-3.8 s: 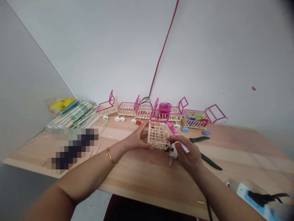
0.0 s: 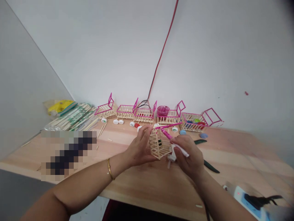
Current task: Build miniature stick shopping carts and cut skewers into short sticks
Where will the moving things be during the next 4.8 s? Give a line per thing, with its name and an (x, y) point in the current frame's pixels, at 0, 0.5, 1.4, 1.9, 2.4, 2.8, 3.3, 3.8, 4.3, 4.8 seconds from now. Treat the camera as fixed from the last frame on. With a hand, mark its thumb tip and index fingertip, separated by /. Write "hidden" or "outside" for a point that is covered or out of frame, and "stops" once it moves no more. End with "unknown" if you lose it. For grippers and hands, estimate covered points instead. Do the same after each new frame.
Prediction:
pink and white paint brush pen: (175, 143) (176, 144) (183, 140) (175, 140) (174, 140) (175, 140) (174, 141) (177, 140) stops
left hand: (161, 159)/(154, 126) (160, 159)/(154, 127) (155, 158)/(154, 125) (157, 165)/(156, 126) stops
right hand: (174, 148)/(170, 141) (175, 149)/(170, 141) (183, 142)/(179, 136) (176, 143)/(171, 137) stops

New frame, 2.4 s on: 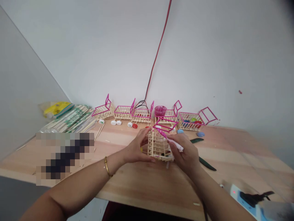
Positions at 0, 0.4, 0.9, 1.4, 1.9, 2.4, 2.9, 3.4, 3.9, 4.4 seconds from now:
pink and white paint brush pen: (170, 140) (171, 140) (170, 141) (174, 140) (172, 140) (173, 140) (173, 140) (171, 140) (172, 139) (177, 137)
left hand: (154, 165)/(153, 127) (153, 165)/(153, 127) (154, 165)/(153, 127) (153, 164)/(152, 127) (153, 164)/(152, 127) (153, 164)/(152, 127) (153, 164)/(152, 127) (154, 164)/(153, 127) (153, 164)/(152, 127) (153, 158)/(150, 125)
right hand: (171, 143)/(167, 137) (171, 143)/(167, 137) (170, 144)/(167, 137) (172, 142)/(168, 137) (172, 143)/(168, 137) (172, 143)/(168, 137) (172, 143)/(168, 137) (170, 143)/(166, 137) (171, 142)/(168, 136) (175, 139)/(172, 135)

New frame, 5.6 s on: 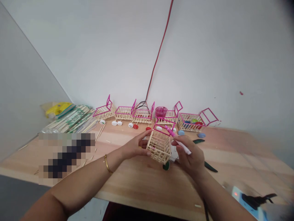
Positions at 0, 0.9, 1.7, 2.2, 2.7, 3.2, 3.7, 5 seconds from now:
miniature stick shopping cart with pink handle: (159, 145) (162, 152) (158, 145) stops
pink and white paint brush pen: (178, 140) (175, 141) (186, 135) (186, 135) (181, 137) (180, 138) (179, 138) (177, 140)
left hand: (152, 157)/(155, 131) (153, 167)/(158, 133) (149, 152)/(155, 131) (149, 152)/(156, 131) (149, 150)/(155, 131) (149, 150)/(155, 130) (149, 149)/(155, 130) (148, 146)/(155, 130)
right hand: (177, 146)/(174, 138) (174, 146)/(170, 138) (182, 141)/(179, 134) (183, 141)/(180, 133) (179, 142)/(176, 136) (178, 143)/(175, 137) (176, 143)/(174, 137) (173, 144)/(170, 139)

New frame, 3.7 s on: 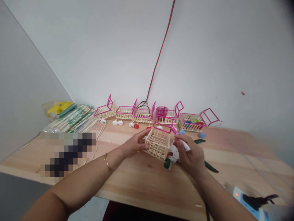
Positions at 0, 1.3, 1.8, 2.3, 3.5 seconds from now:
pink and white paint brush pen: (180, 138) (178, 139) (177, 140) (176, 140) (175, 133)
right hand: (177, 143)/(175, 137) (174, 144)/(171, 138) (174, 145)/(170, 139) (173, 145)/(170, 139) (166, 145)/(170, 130)

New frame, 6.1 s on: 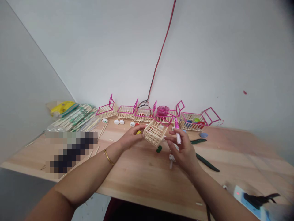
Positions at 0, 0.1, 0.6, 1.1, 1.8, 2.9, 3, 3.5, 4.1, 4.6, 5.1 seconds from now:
miniature stick shopping cart with pink handle: (155, 133) (153, 132) (152, 131) (152, 131) (153, 130) (151, 127) (152, 127) (153, 134) (153, 134) (156, 133) (158, 136)
pink and white paint brush pen: hidden (178, 132) (179, 132) (178, 133) (181, 131) (184, 130) stops
left hand: (147, 136)/(150, 126) (146, 133)/(148, 125) (149, 135)/(143, 119) (156, 147)/(149, 123) (149, 140)/(147, 123) (147, 134)/(142, 117) (147, 136)/(143, 118) (148, 141)/(147, 121) (147, 148)/(144, 119) (149, 146)/(145, 120) (153, 152)/(149, 124)

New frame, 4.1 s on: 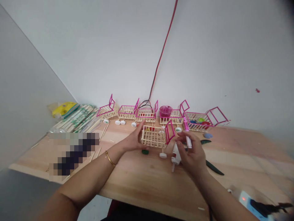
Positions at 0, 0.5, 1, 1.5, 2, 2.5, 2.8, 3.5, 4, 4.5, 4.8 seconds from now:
miniature stick shopping cart with pink handle: (154, 136) (158, 136) (160, 138) (158, 138) (157, 137) (153, 132) (154, 133) (153, 135) (152, 130) (151, 128) (151, 127)
left hand: (148, 150)/(145, 120) (151, 148)/(146, 121) (154, 155)/(150, 126) (151, 151)/(147, 124) (151, 150)/(148, 125) (148, 142)/(146, 123) (148, 141)/(147, 124) (146, 140)/(149, 127) (141, 131)/(149, 128) (138, 126)/(150, 129) (137, 125)/(151, 131)

